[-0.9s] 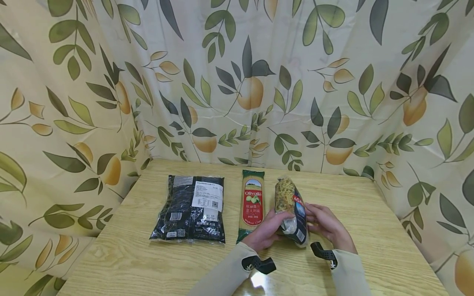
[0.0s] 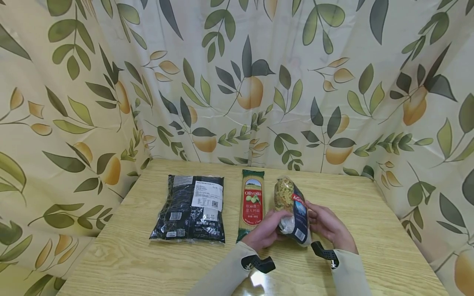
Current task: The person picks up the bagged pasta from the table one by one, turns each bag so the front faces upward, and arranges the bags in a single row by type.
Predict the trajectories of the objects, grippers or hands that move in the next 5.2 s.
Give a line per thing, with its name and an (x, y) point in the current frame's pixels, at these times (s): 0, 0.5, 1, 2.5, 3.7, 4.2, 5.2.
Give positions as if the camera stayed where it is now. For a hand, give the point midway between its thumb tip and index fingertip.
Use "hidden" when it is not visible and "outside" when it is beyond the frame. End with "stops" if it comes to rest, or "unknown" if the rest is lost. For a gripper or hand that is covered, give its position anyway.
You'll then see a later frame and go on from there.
blue Agnesi pasta bag: (292, 210) (294, 211) (297, 212) (301, 211) stops
left hand: (301, 211) (303, 213) (302, 214) (302, 210) (301, 211) (287, 205) (207, 169)
right hand: (310, 204) (316, 202) (318, 202) (327, 201) (328, 199) (332, 191) (272, 165)

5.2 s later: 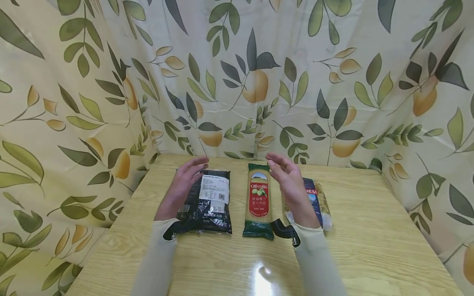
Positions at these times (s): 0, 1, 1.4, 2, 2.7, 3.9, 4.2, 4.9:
left hand: (213, 162) (172, 177) (176, 180) (186, 181) (188, 180) (194, 180) stops
right hand: (277, 159) (250, 175) (246, 181) (242, 187) (241, 188) (235, 191) stops

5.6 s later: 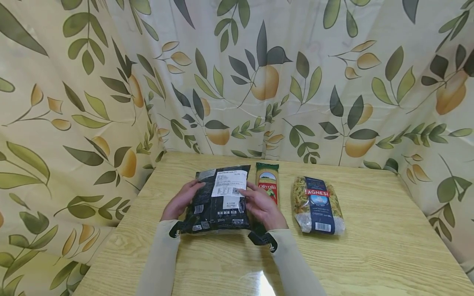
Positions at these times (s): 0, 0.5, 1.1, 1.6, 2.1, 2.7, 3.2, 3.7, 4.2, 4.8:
black pasta bag: (218, 199) (220, 198) (221, 196) (221, 195) (220, 195) (219, 195) (219, 194) (218, 192) (212, 187) (210, 187)
left hand: (210, 181) (220, 179) (234, 179) (240, 179) (237, 177) (233, 178) (230, 172) (221, 169) (206, 169) (204, 170)
right hand: (249, 184) (252, 181) (249, 178) (248, 181) (244, 181) (243, 194) (239, 197) (241, 196) stops

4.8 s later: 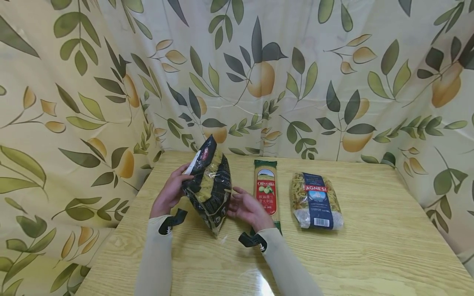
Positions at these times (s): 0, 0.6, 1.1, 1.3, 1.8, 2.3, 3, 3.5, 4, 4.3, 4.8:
left hand: (202, 169) (200, 169) (205, 171) (206, 173) (210, 178) (208, 178) (204, 180) stops
right hand: (240, 191) (238, 193) (240, 187) (242, 186) (245, 184) (247, 182) (253, 180) (246, 181) (250, 182) stops

